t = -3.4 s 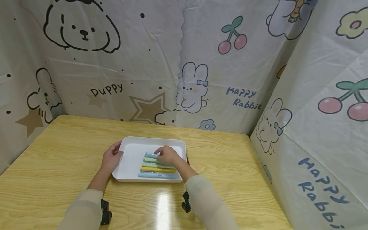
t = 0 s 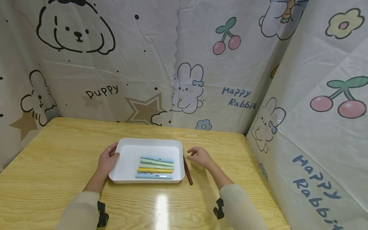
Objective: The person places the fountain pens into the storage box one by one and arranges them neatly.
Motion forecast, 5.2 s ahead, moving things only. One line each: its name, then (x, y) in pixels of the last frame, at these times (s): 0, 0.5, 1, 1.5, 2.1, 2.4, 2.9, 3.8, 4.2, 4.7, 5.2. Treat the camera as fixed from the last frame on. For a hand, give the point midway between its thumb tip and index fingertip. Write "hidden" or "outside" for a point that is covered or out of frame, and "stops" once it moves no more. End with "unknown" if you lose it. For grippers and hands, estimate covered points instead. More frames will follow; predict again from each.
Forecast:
dark red fountain pen: (187, 171) (187, 171) (187, 171) (188, 169) (194, 167) (193, 164) (195, 160) (197, 152) (194, 148) (187, 147) (181, 146)
right hand: (187, 153) (185, 158) (184, 159) (184, 158) (185, 159) (185, 159) (189, 158) (191, 151) (188, 148) (182, 147) (178, 146)

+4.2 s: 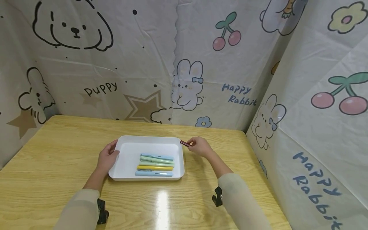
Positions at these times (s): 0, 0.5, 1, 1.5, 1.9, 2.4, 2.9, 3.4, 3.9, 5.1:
dark red fountain pen: (193, 147) (186, 146) (182, 145) (176, 146) (172, 147) (166, 149) (163, 149) (161, 148) (158, 150) (157, 152)
right hand: (188, 145) (181, 144) (177, 144) (171, 145) (167, 146) (161, 148) (158, 147) (156, 147) (154, 149) (152, 151)

